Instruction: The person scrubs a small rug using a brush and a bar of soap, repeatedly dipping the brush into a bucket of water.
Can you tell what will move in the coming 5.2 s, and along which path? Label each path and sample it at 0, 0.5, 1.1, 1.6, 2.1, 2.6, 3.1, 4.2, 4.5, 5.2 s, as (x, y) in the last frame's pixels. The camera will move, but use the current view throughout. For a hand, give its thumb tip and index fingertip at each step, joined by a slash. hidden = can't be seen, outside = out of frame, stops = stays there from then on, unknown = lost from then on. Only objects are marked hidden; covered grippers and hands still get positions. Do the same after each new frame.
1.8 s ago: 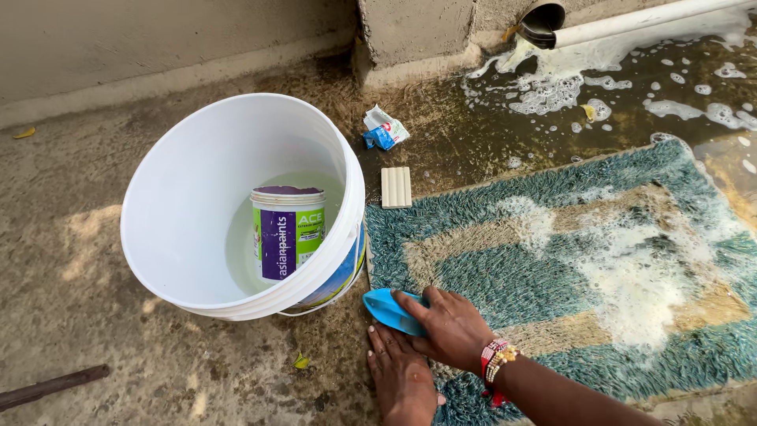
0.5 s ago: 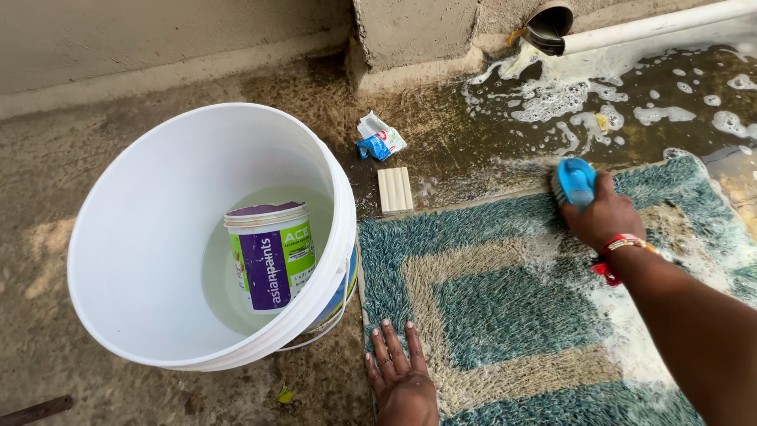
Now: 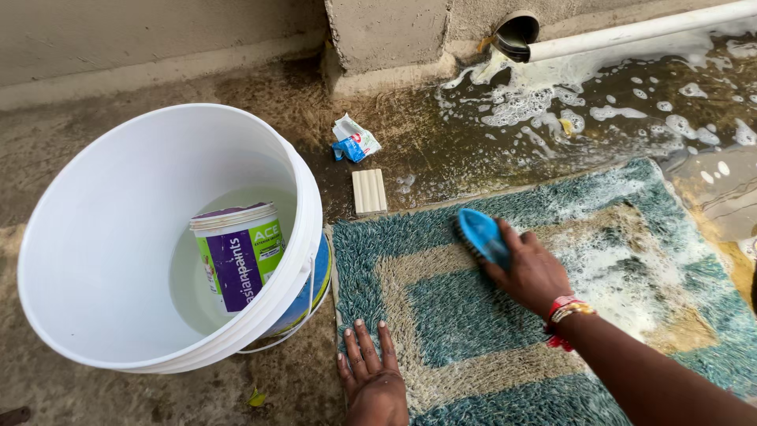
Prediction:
blue scrub brush: (485, 239) (446, 250) (481, 209) (460, 257) (482, 276) (522, 288) (575, 232) (605, 158) (462, 227) (530, 213)
left hand: (382, 372)/(380, 324) (452, 369)/(391, 275) (452, 362)/(390, 271) (453, 365)/(391, 275) (454, 364)/(390, 275) (456, 361)/(394, 272) (456, 362)/(393, 275) (431, 337)/(395, 282) (437, 359)/(387, 281) (456, 369)/(392, 275)
right hand: (485, 260)/(500, 217) (453, 274)/(451, 230) (481, 229)/(488, 189) (483, 278)/(477, 228) (500, 302)/(497, 248) (537, 318)/(531, 261) (571, 257)/(597, 210) (591, 177)/(637, 143) (462, 252)/(461, 206) (536, 238)/(542, 201)

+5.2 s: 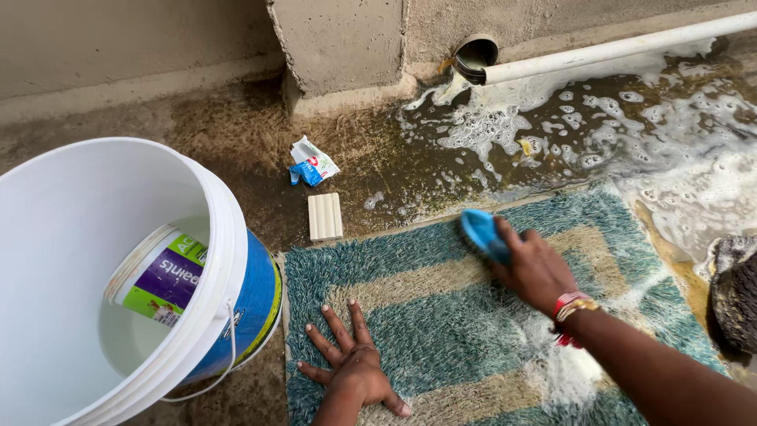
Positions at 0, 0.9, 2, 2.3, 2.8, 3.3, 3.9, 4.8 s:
blue scrub brush: (486, 237) (514, 319) (575, 334) (643, 363) (540, 398) (467, 398) (500, 305) (416, 350)
left hand: (408, 405)/(346, 303) (403, 394)/(359, 337) (397, 384)/(355, 325) (395, 379)/(353, 323) (397, 382)/(356, 324) (402, 383)/(357, 326) (404, 384)/(361, 326) (407, 392)/(361, 332)
right hand: (492, 262)/(497, 224) (515, 351)/(535, 298) (564, 360)/(598, 314) (640, 385)/(666, 336) outside/(542, 377) outside/(471, 376) (503, 338)/(524, 288) (431, 384)/(429, 322)

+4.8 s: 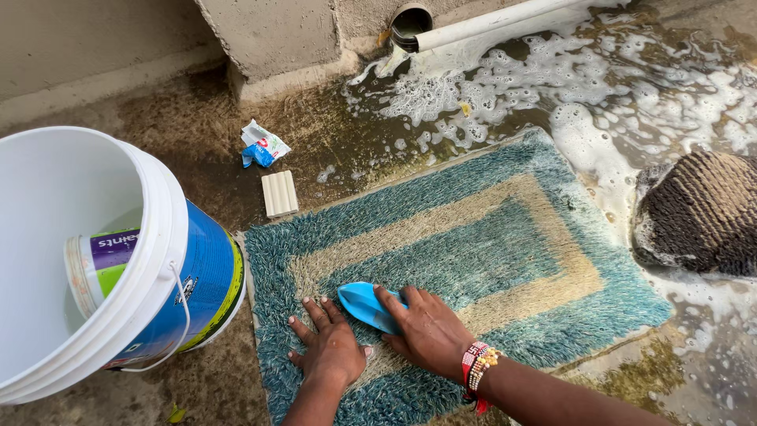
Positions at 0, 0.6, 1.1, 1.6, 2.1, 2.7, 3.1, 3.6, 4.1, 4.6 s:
blue scrub brush: (371, 308) (514, 190) (454, 218) (369, 256) (558, 175) (610, 207) (649, 247) (437, 342) (406, 263) (449, 256)
left hand: (369, 349)/(322, 300) (366, 348)/(320, 299) (367, 348)/(321, 300) (369, 350)/(323, 301) (367, 350)/(323, 300) (368, 349)/(324, 300) (365, 350)/(322, 299) (367, 356)/(320, 298) (362, 358)/(315, 297) (300, 379)/(317, 332)
right hand: (388, 337)/(381, 280) (503, 212)/(538, 167) (458, 246)/(447, 203) (389, 288)/(364, 240) (553, 204)/(572, 149) (598, 234)/(626, 182) (624, 272)/(668, 228) (456, 385)/(433, 324) (419, 298)/(431, 250) (441, 283)/(468, 263)

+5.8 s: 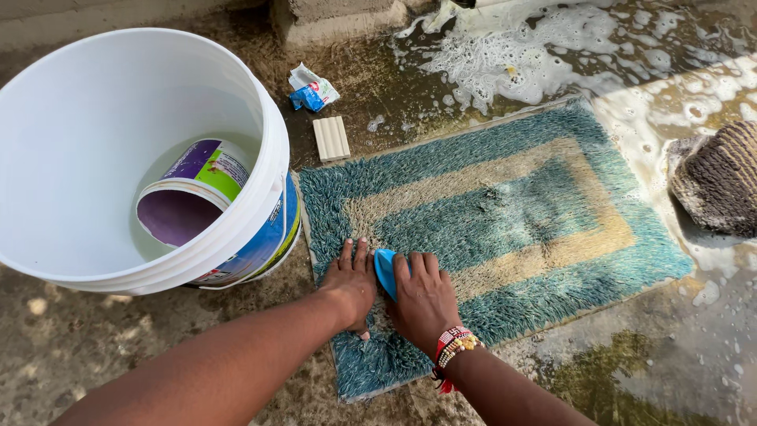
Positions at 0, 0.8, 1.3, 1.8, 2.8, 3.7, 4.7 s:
blue scrub brush: (389, 275) (385, 285) (452, 256) (519, 216) (551, 240) (490, 221) (485, 206)
right hand: (387, 304)/(399, 258) (382, 310)/(406, 292) (443, 276)/(467, 262) (505, 232)/(536, 225) (542, 255)/(574, 248) (484, 241)/(510, 230) (480, 226)/(485, 182)

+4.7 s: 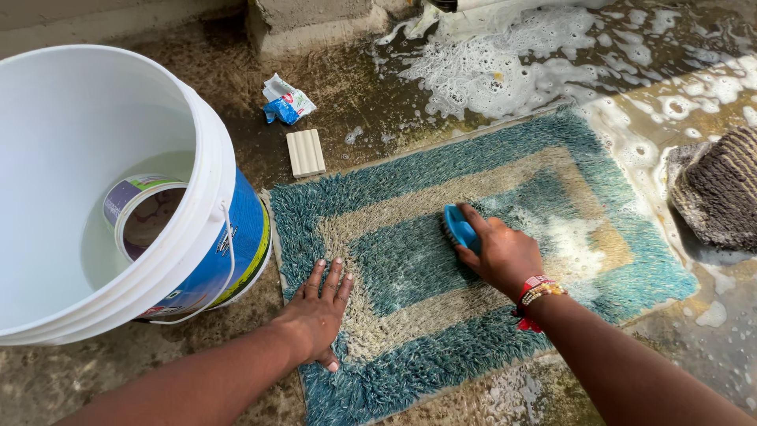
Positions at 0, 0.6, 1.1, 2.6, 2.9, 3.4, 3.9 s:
blue scrub brush: (464, 230) (440, 240) (376, 271) (650, 256) (395, 347) (450, 304) (487, 323)
left hand: (333, 369)/(349, 275) (334, 371)/(349, 277) (334, 376)/(350, 280) (326, 342)/(326, 329) (324, 339)/(330, 335) (339, 370)/(349, 297) (323, 390)/(345, 294)
right hand: (460, 252)/(463, 204) (440, 263)/(439, 212) (382, 295)/(373, 243) (621, 259)/(653, 224) (401, 378)/(392, 321) (445, 326)/(457, 276) (500, 354)/(484, 309)

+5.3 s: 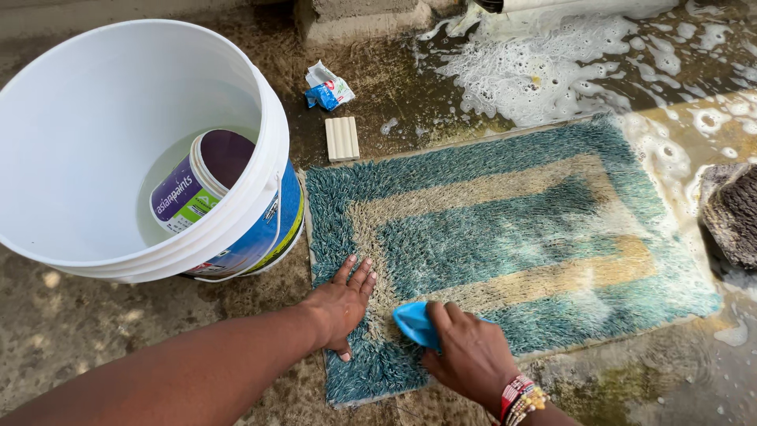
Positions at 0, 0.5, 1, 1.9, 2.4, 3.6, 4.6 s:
blue scrub brush: (421, 325) (461, 275) (472, 280) (444, 319) (453, 335) (418, 366) (583, 246)
left hand: (342, 359)/(373, 275) (328, 328)/(370, 279) (325, 310)/(376, 277) (341, 324)/(377, 273) (329, 309)/(372, 270) (316, 308)/(373, 274) (397, 276)/(384, 265)
right hand: (431, 355)/(441, 323) (459, 301)/(470, 254) (470, 306)/(472, 261) (436, 341)/(413, 309) (445, 363)/(428, 322) (417, 385)/(386, 360) (594, 278)/(596, 231)

